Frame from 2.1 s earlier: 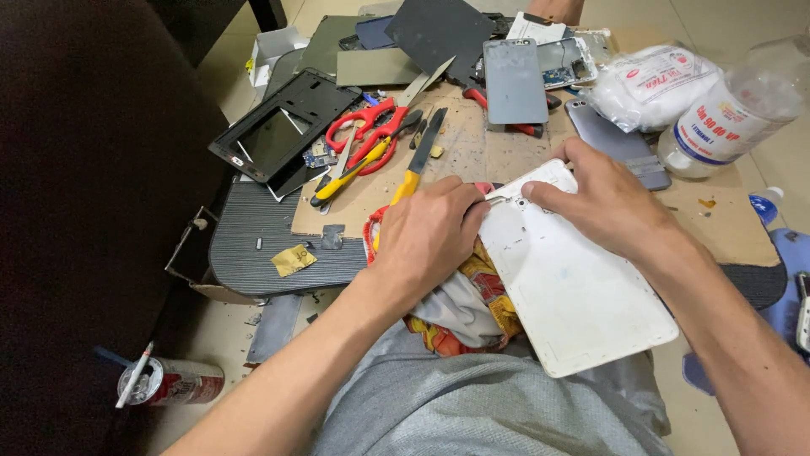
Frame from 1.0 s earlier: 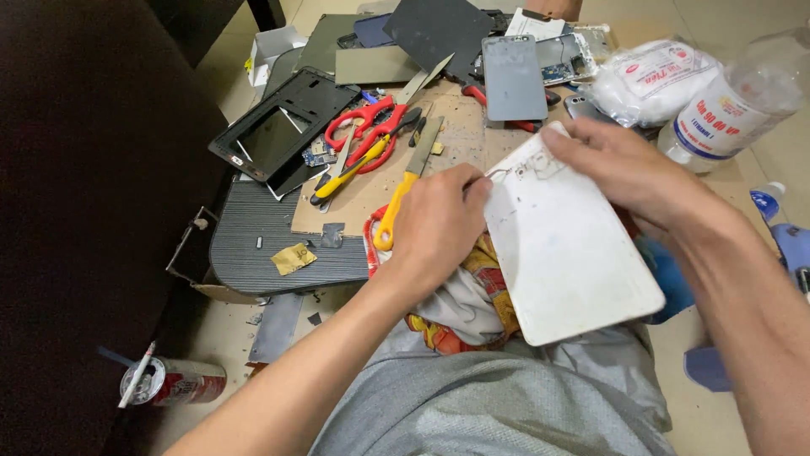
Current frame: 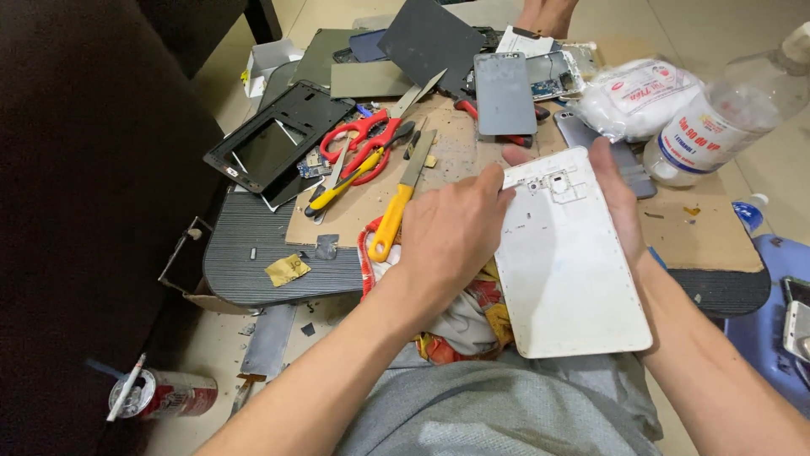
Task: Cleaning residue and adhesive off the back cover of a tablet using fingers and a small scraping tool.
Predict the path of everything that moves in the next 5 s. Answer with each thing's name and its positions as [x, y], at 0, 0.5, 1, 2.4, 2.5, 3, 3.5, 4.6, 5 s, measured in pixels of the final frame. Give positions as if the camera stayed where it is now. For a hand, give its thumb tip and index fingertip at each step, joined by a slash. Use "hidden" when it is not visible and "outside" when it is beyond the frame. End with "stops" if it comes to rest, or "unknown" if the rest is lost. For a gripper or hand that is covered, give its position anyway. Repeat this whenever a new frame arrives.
white tablet back cover: [570, 256] [579, 248] [564, 251] [540, 256] [542, 258] [544, 255] [551, 252] [490, 182] [504, 182]
small metal scraping tool: [514, 186] hidden hidden hidden hidden hidden hidden [461, 149] [456, 155]
left hand: [501, 192]/[486, 196] [493, 189]/[485, 185] [495, 189]/[486, 177] [495, 200]/[491, 192] [496, 205]/[491, 197] [499, 201]/[493, 192] [500, 200]/[495, 193] [459, 159]/[453, 149] [450, 173]/[438, 143]
right hand: [615, 147]/[525, 154] [585, 123]/[494, 148] [572, 126]/[488, 148] [575, 132]/[496, 153] [576, 133]/[495, 154] [577, 127]/[494, 151] [590, 127]/[503, 149] [559, 204]/[575, 189] [565, 170]/[548, 170]

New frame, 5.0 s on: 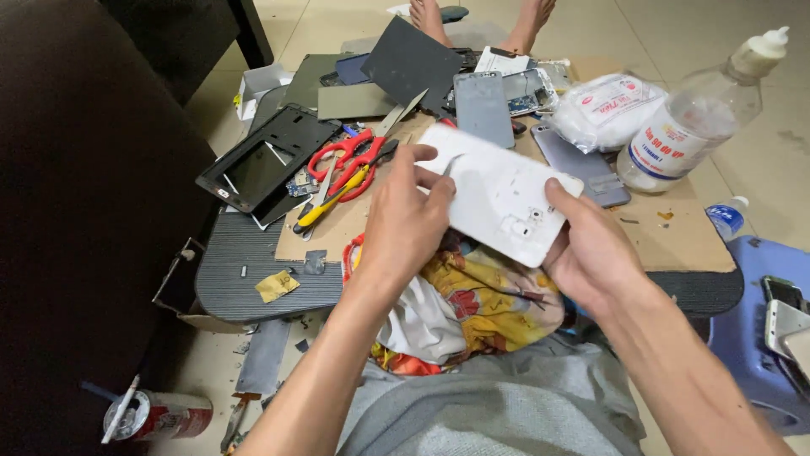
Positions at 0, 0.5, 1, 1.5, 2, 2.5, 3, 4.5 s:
white tablet back cover: [496, 194] [497, 202] [519, 153] [518, 153] [518, 154] [520, 153] [515, 154] [513, 162]
small metal scraping tool: [449, 168] [476, 194] [502, 218] [510, 218] [512, 220] hidden hidden hidden
left hand: [443, 186]/[432, 157] [467, 211]/[475, 211] [490, 220]/[478, 230] [499, 217]/[489, 232] [505, 223]/[493, 237] [500, 233]/[497, 238] [502, 227]/[496, 231] [499, 233]/[497, 238]
right hand: [555, 182]/[539, 182] [520, 205]/[518, 192] [534, 174]/[543, 174] [538, 172]/[543, 182] [536, 174]/[541, 182] [537, 172]/[544, 180] [535, 175]/[542, 183] [532, 177]/[542, 181]

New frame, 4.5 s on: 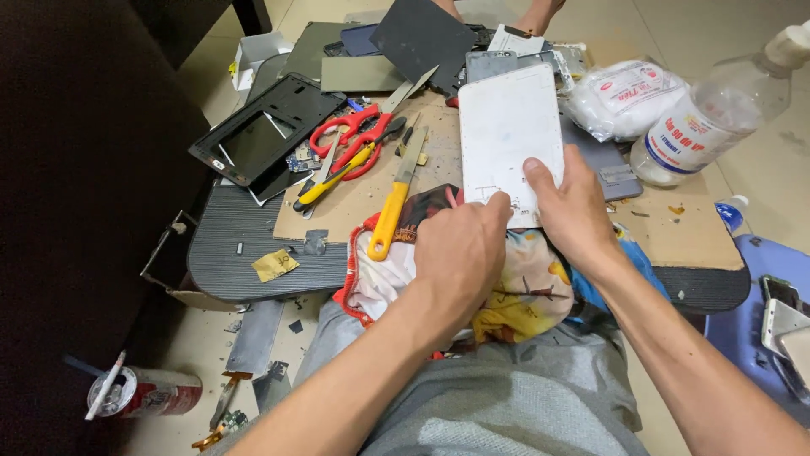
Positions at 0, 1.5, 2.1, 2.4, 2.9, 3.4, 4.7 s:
left hand: [494, 220]/[492, 224] [489, 219]/[490, 222] [494, 216]/[489, 219] [496, 210]/[488, 215] [494, 209]/[490, 217] [493, 202]/[489, 215] [486, 215]/[484, 216]

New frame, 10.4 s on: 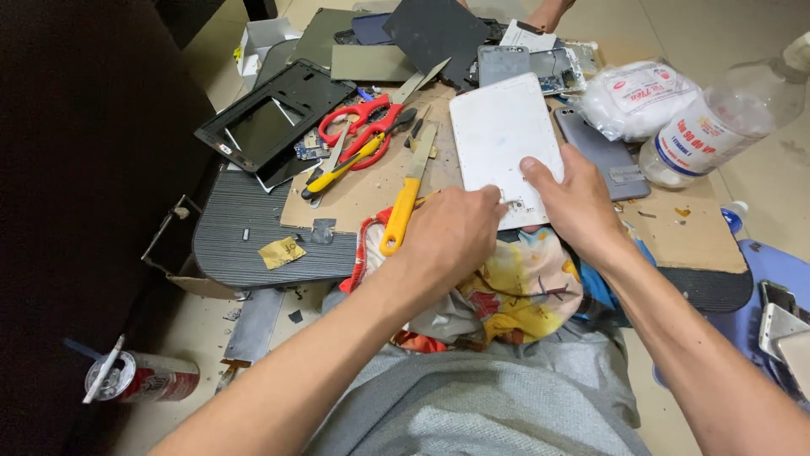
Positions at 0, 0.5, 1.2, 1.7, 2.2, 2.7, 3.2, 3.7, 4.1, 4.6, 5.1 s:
white tablet back cover: [508, 151] [509, 148] [508, 147] [510, 147] [508, 148] [509, 149] [546, 128] stops
left hand: [491, 206]/[486, 216] [492, 205]/[482, 217] [494, 202]/[484, 215] [495, 205]/[487, 216] [496, 218]/[490, 221] [491, 211]/[484, 216] [507, 209]/[489, 221] stops
right hand: [520, 165]/[537, 180] [520, 162]/[537, 171] [527, 159]/[536, 169] [524, 160]/[536, 174] [525, 161]/[538, 172] [523, 162]/[537, 169] [546, 153]/[562, 169] stops

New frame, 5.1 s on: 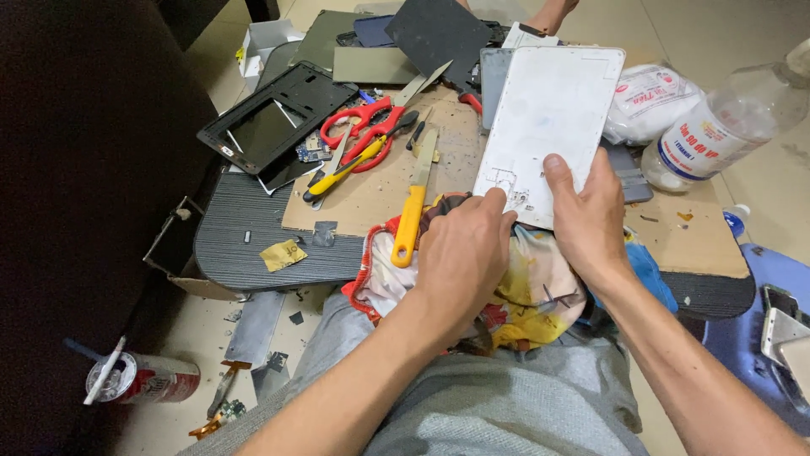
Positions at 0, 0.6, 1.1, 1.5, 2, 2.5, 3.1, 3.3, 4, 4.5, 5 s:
white tablet back cover: [547, 137] [541, 140] [541, 144] [540, 144] [538, 143] [537, 146] [537, 143] [535, 143] [546, 133] [555, 126] [553, 122]
left hand: [509, 210]/[497, 222] [505, 207]/[495, 221] [498, 201]/[495, 216] [501, 205]/[498, 219] [497, 200]/[495, 212] [498, 206]/[497, 217] [498, 208]/[494, 223] [497, 212]/[492, 218] [488, 229]/[487, 219] [491, 207]/[487, 226] [494, 204]/[490, 218]
right hand: [549, 158]/[559, 173] [543, 162]/[555, 177] [543, 161]/[556, 178] [542, 163]/[554, 179] [541, 161]/[549, 175] [545, 166]/[554, 177] [544, 162]/[552, 172] [533, 162]/[543, 171] [539, 155]/[551, 167] [547, 159]/[566, 167] [542, 161]/[564, 170]

